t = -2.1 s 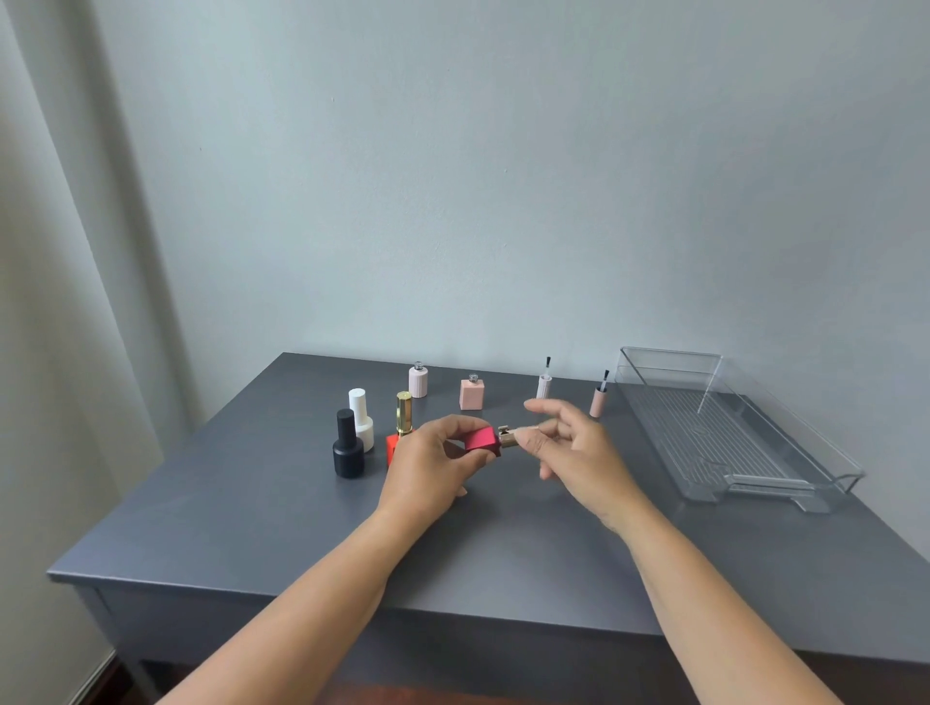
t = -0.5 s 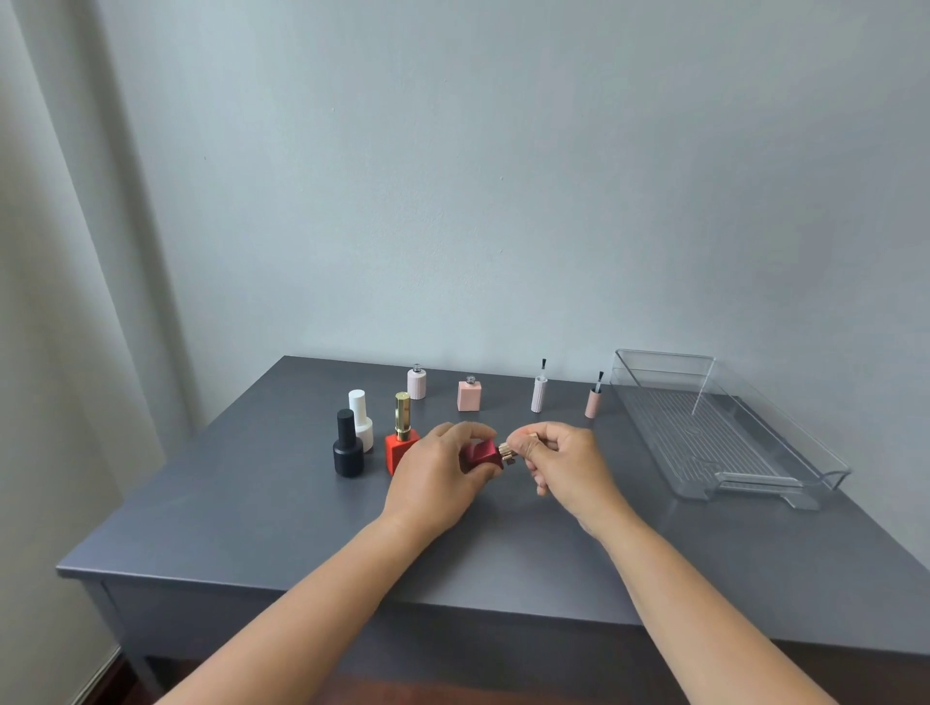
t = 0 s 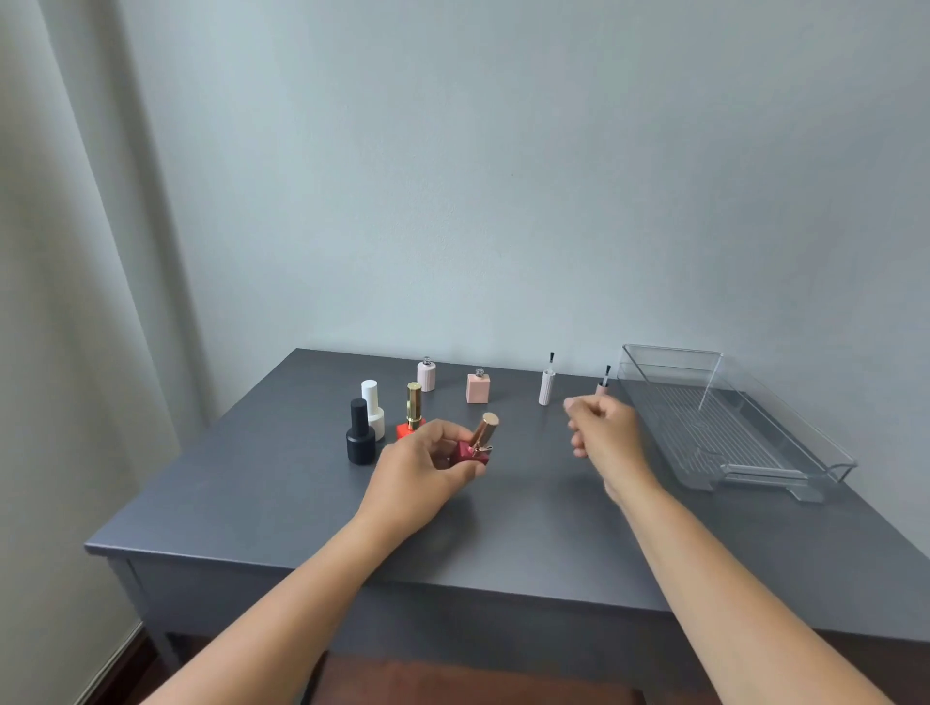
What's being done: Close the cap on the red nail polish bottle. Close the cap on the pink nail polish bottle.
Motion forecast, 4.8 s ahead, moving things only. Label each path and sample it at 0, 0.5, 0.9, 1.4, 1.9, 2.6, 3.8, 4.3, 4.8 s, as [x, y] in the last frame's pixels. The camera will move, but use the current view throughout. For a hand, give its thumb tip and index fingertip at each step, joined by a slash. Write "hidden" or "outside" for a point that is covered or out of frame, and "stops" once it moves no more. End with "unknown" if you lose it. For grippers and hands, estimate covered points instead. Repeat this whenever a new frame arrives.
dark red nail polish bottle: [469, 454] [387, 454] [386, 455] [389, 463] stops
square pink nail polish bottle: [478, 388] [478, 388] [478, 388] [478, 388] [480, 387] [483, 385] [506, 425] [506, 427] [515, 426]
pink brush cap: [602, 390] [598, 392] [597, 391] [600, 394] [605, 414] [613, 425] [574, 432] [574, 432] [562, 417]
left hand: [480, 467]/[477, 449] [399, 469]/[393, 450] [394, 469]/[386, 450] [394, 450]/[373, 432] [500, 413]/[502, 379] [480, 397]/[472, 375] [518, 432]/[515, 415] [515, 436]/[522, 419] [529, 433]/[516, 411]
right hand: [569, 402]/[566, 411] [590, 397]/[625, 389] [585, 397]/[593, 404] [594, 397]/[591, 409] [597, 412]/[592, 420] [596, 424]/[591, 431] [562, 425]/[565, 429] [571, 432]/[564, 423] [554, 419]/[547, 403]

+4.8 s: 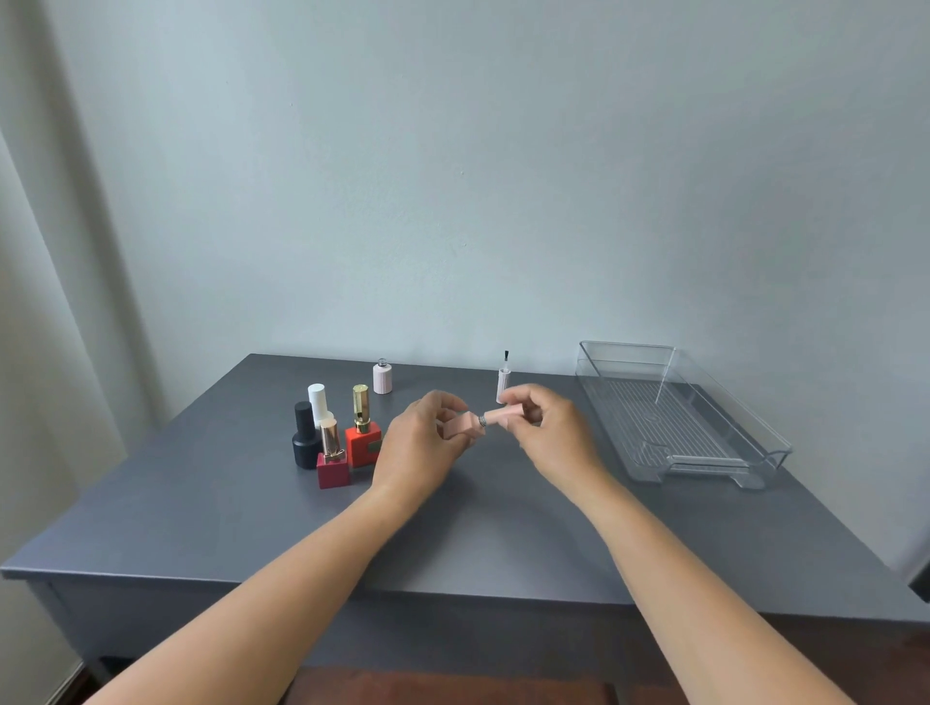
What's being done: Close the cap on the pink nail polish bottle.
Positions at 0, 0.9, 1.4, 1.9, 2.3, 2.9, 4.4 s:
square pink nail polish bottle: [464, 424] [455, 430] [449, 429] [452, 427] [453, 427] [457, 429] [433, 453]
pink brush cap: [504, 414] [488, 430] [487, 425] [485, 425] [485, 426] [493, 430] [434, 426]
left hand: [478, 432]/[465, 410] [464, 436]/[465, 421] [461, 436]/[461, 420] [461, 435]/[462, 416] [462, 435]/[463, 416] [467, 436]/[465, 415] [426, 450]/[423, 432]
right hand: [503, 417]/[496, 401] [499, 408]/[493, 442] [495, 430]/[491, 415] [494, 410]/[492, 415] [497, 409]/[499, 440] [502, 427]/[494, 426] [504, 396]/[514, 390]

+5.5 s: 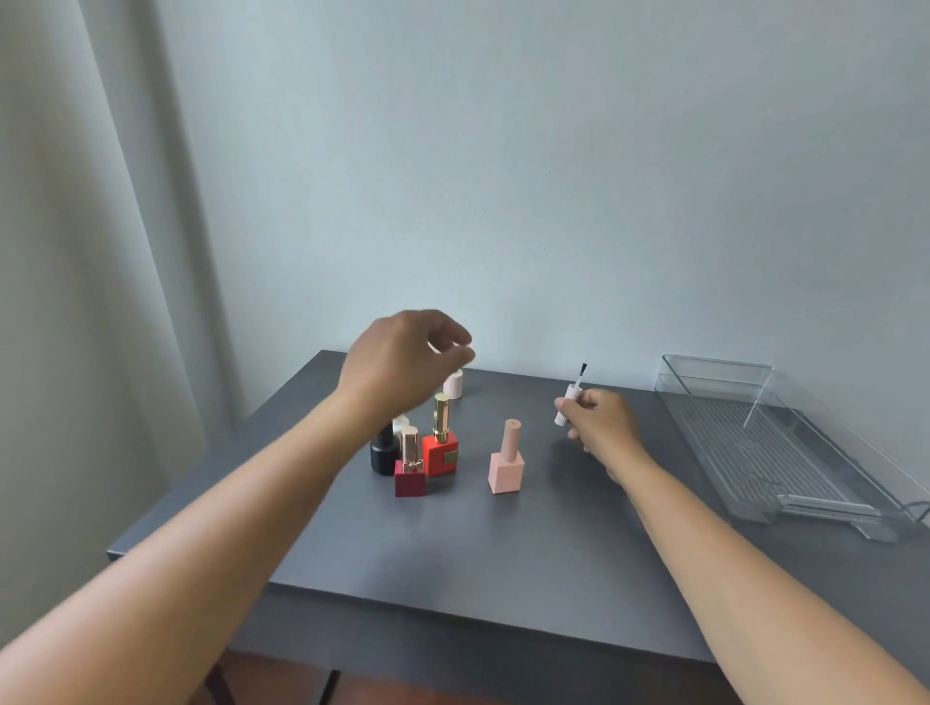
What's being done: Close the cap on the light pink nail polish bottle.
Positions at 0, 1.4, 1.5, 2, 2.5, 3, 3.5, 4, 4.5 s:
round light pink nail polish bottle: [453, 385] [481, 326] [494, 314] [519, 388] [520, 407] [528, 415] [531, 432] stops
light pink brush cap: [568, 404] [580, 355] [591, 346] [614, 387] [610, 410] [595, 413] [586, 430] [589, 434] [580, 429]
left hand: [469, 347]/[468, 342] [490, 331]/[483, 325] [500, 328]/[496, 317] [530, 406]/[528, 374] [534, 424]/[536, 391] [537, 438]/[533, 398] [539, 452]/[537, 423] stops
right hand: [560, 401]/[562, 414] [581, 355]/[567, 363] [598, 350]/[580, 338] [625, 384]/[613, 378] [622, 400]/[611, 398] [596, 410]/[593, 391] [596, 398]/[588, 416] [608, 386]/[591, 461] [594, 412]/[588, 425]

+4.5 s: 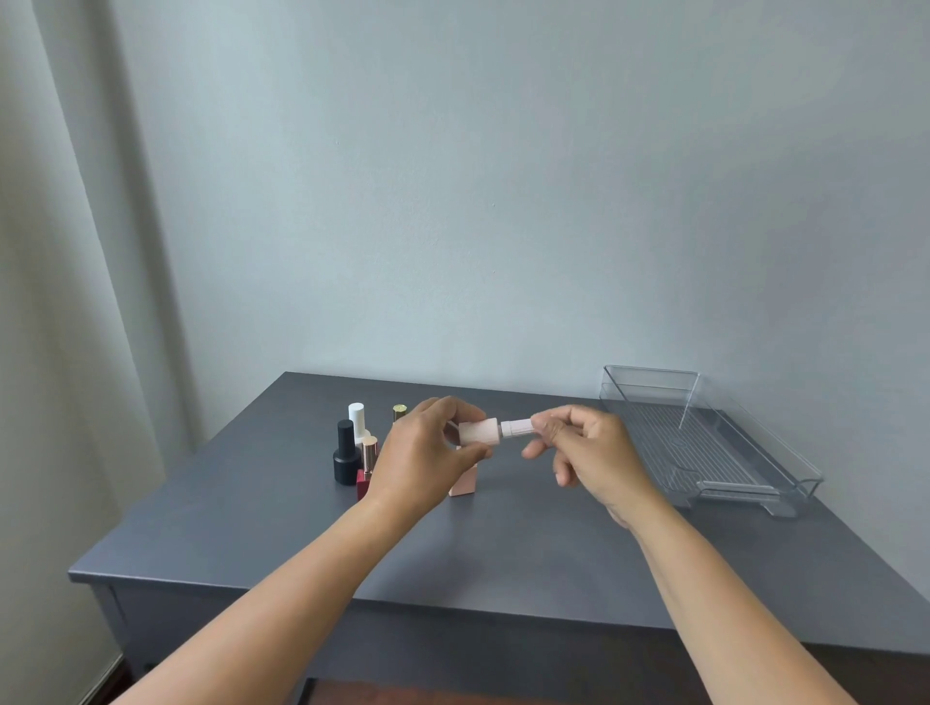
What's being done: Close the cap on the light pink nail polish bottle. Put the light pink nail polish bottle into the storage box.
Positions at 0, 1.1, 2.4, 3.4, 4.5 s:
square pink nail polish bottle: [462, 483] [462, 483] hidden hidden [504, 453]
pink brush cap: [464, 442] [464, 442] [464, 442] [464, 442] [508, 415]
round light pink nail polish bottle: [480, 432] [476, 433] [504, 462] [493, 471] [563, 457]
light pink brush cap: [519, 427] [520, 427] [526, 431] [514, 446] [577, 424]
left hand: [488, 451]/[484, 427] [484, 450]/[478, 426] [509, 463]/[515, 462] [508, 481]/[505, 460] [510, 419]/[505, 420]
right hand: [534, 414]/[530, 427] [524, 416]/[527, 404] [537, 409]/[517, 416] [525, 421]/[512, 429] [581, 405]/[576, 403]

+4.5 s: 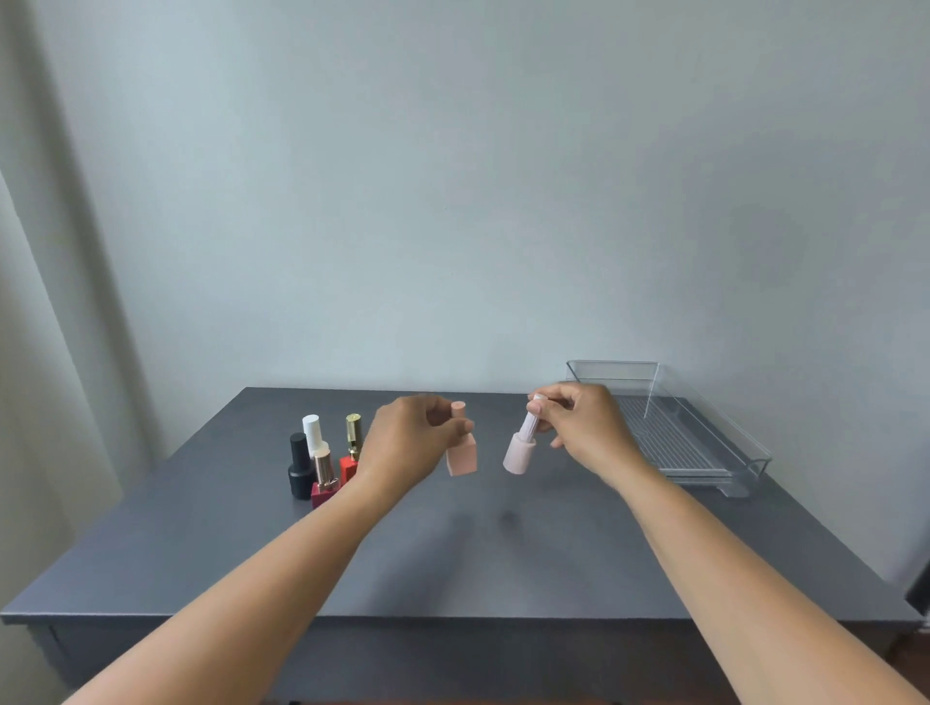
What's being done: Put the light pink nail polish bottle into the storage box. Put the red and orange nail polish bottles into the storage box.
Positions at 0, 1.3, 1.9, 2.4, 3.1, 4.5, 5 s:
dark red nail polish bottle: [324, 491] [324, 491] [324, 491] [324, 491] [324, 491] [420, 447] [582, 358]
square pink nail polish bottle: [461, 455] [627, 377] [626, 381] [627, 381] hidden [624, 384] [624, 384]
pink brush cap: [458, 417] [630, 353] [632, 359] [631, 358] hidden [626, 361] [626, 361]
round light pink nail polish bottle: [519, 455] [659, 377] [653, 382] [654, 380] hidden [647, 384] [647, 384]
light pink brush cap: [530, 422] [665, 357] [656, 361] [656, 360] hidden [652, 361] [652, 361]
orange nail polish bottle with gold cap: [350, 467] [350, 467] [350, 467] [350, 467] [350, 467] [453, 427] [637, 342]
left hand: [464, 421]/[459, 422] [630, 361]/[626, 357] [629, 359]/[631, 363] [630, 360]/[628, 355] [540, 339]/[543, 337] [417, 414]/[412, 408] [581, 335]/[577, 331]
right hand: [534, 402]/[529, 401] [668, 345]/[660, 347] [653, 353]/[652, 344] [655, 349]/[659, 340] [592, 329]/[579, 331] [463, 379]/[462, 379] [658, 306]/[659, 308]

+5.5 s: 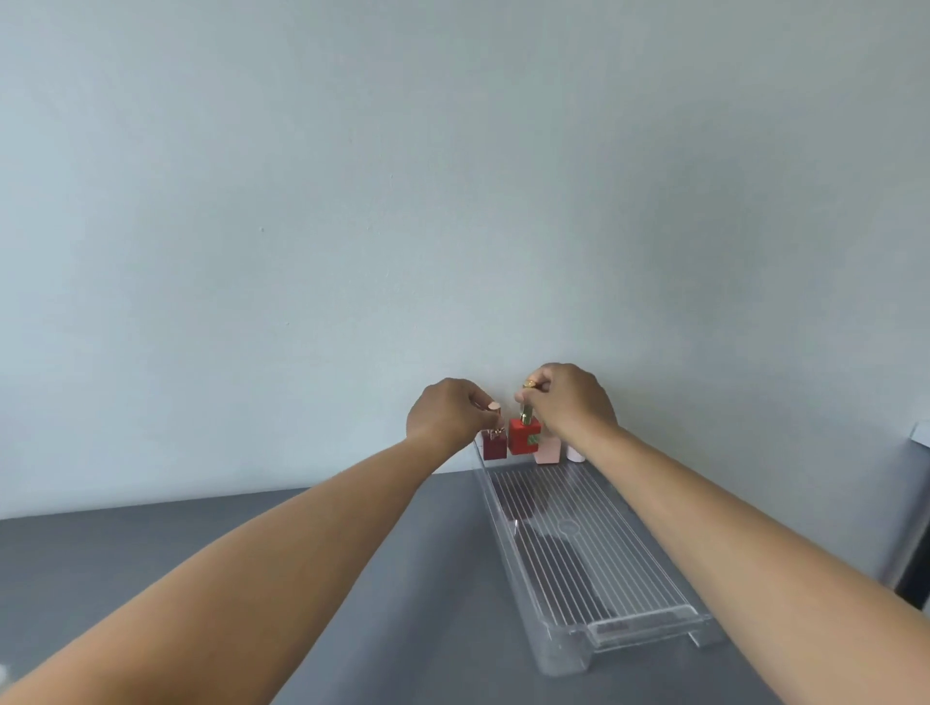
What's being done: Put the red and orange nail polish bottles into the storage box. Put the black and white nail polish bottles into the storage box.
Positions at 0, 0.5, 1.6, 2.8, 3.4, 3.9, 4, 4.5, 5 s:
orange nail polish bottle with gold cap: [525, 435] [521, 447] [521, 456] [521, 456] [521, 456] [521, 456] [521, 456] [521, 456] hidden
black nail polish bottle: outside outside outside outside outside [475, 469] [512, 453] [550, 453] [559, 460]
white nail polish bottle: outside outside outside outside [195, 613] [568, 442] [594, 436] [594, 448] [592, 453]
left hand: [500, 418]/[492, 410] [498, 424]/[488, 419] [336, 467]/[343, 459] outside [96, 657]/[82, 646] [482, 433]/[473, 417] [517, 426]/[510, 412] [557, 437]/[553, 428] [566, 440]/[561, 434]
right hand: [519, 392]/[524, 397] [515, 408]/[519, 409] [399, 458]/[383, 474] outside [202, 561]/[189, 561] [578, 403]/[575, 395] [603, 399]/[603, 397] [596, 421]/[595, 419] [594, 425]/[592, 423]

